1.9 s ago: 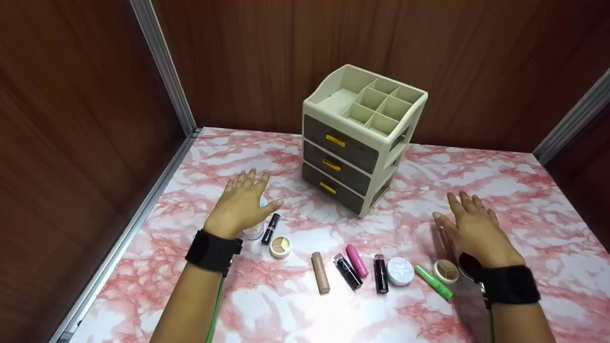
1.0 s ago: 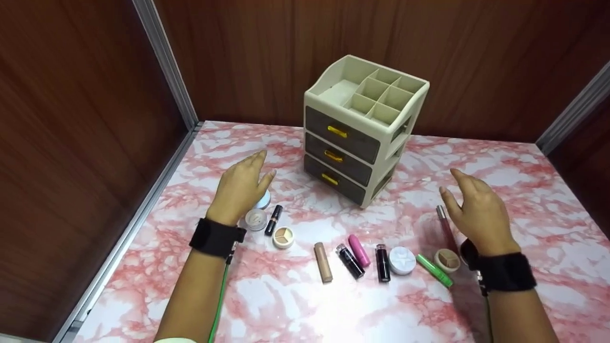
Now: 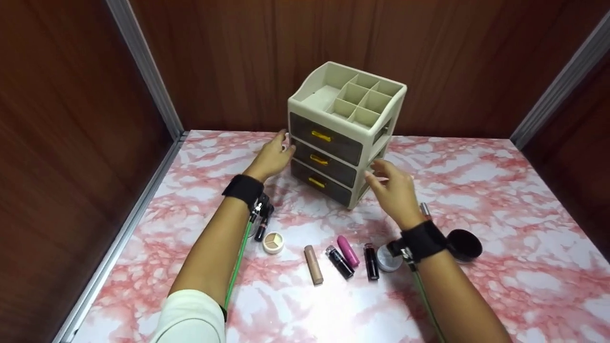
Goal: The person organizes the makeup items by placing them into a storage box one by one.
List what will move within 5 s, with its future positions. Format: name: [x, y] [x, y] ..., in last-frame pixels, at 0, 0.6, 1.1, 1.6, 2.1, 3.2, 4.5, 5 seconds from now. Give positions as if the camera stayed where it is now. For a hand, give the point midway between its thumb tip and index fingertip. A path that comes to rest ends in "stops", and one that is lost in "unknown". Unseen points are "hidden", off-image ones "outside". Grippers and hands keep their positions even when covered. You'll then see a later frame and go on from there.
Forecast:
translucent top drawer with gold handle: [326, 139] [326, 139] [329, 142] [339, 150] [346, 154] stops
left hand: [294, 134] [294, 135] [298, 137] [301, 150] [303, 159] stops
right hand: [373, 164] [372, 160] [374, 161] [385, 165] [389, 165] [387, 169] [355, 151] [357, 157]

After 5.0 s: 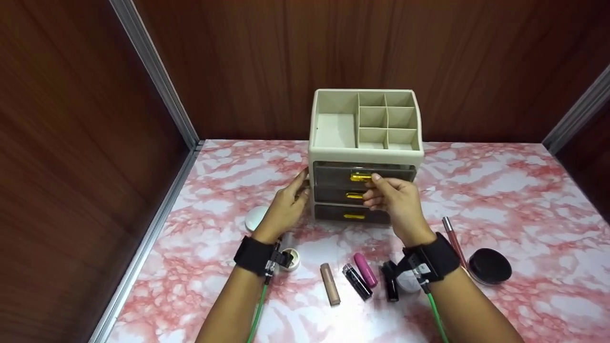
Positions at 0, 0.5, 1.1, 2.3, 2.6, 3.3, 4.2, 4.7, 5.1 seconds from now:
translucent top drawer with gold handle: [364, 176] [365, 187] [366, 199] [365, 208] stops
round black-lidded powder jar: [490, 266] [490, 266] [490, 266] [490, 266] [490, 266] [487, 266] [489, 265] [494, 250] [485, 226]
right hand: [373, 177] [376, 191] [377, 211] [381, 233] [414, 240] [481, 242] [480, 258] [486, 240] [477, 216]

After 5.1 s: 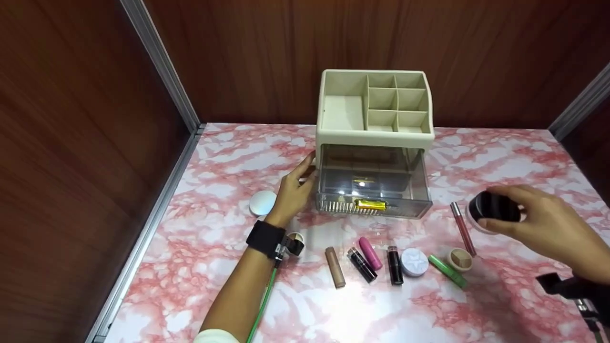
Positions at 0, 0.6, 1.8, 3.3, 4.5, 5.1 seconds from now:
round black-lidded powder jar: [494, 211] [468, 188] [402, 173] [399, 185] stops
right hand: [487, 200] [464, 179] [394, 167] [391, 181] [440, 159] [413, 176]

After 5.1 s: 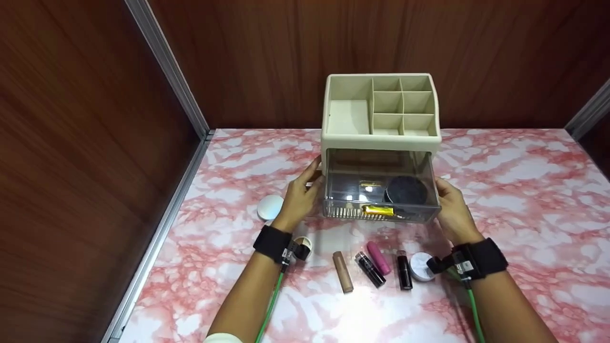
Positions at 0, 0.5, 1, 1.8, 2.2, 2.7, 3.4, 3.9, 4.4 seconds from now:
round pale blue-white compact: [271, 208] [271, 208] [271, 208] [271, 208] [271, 208] [271, 208] [277, 205] [278, 202] [285, 188]
left hand: [326, 163] [327, 162] [327, 163] [321, 165] [309, 170] [297, 179] [288, 197] [287, 196] [295, 181]

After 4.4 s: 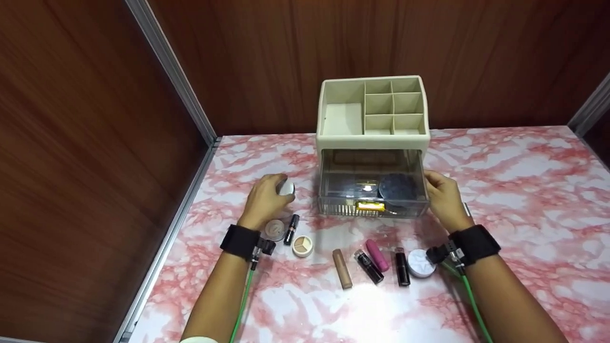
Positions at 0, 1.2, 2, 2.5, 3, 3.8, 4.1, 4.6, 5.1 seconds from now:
round pale blue-white compact: [284, 189] [319, 145] [358, 168] [356, 177] [357, 183] [354, 184] [353, 184] [352, 188] [347, 190]
left hand: [295, 183] [331, 142] [371, 165] [373, 176] [372, 182] [373, 182] [371, 182] [364, 187] [363, 172]

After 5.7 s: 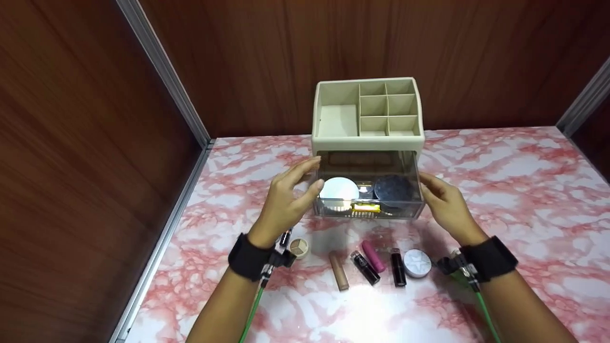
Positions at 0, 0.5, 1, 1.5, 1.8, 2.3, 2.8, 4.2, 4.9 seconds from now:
translucent top drawer with gold handle: [367, 194] [367, 194] [367, 195] [367, 190] [368, 185] [367, 176] [366, 168] [367, 160] [367, 161]
left hand: [326, 168] [317, 202] [322, 209] [322, 203] [324, 194] [326, 182] [326, 172] [324, 159] [319, 169]
right hand: [420, 175] [433, 202] [422, 217] [421, 211] [420, 202] [417, 186] [414, 174] [411, 174] [376, 181]

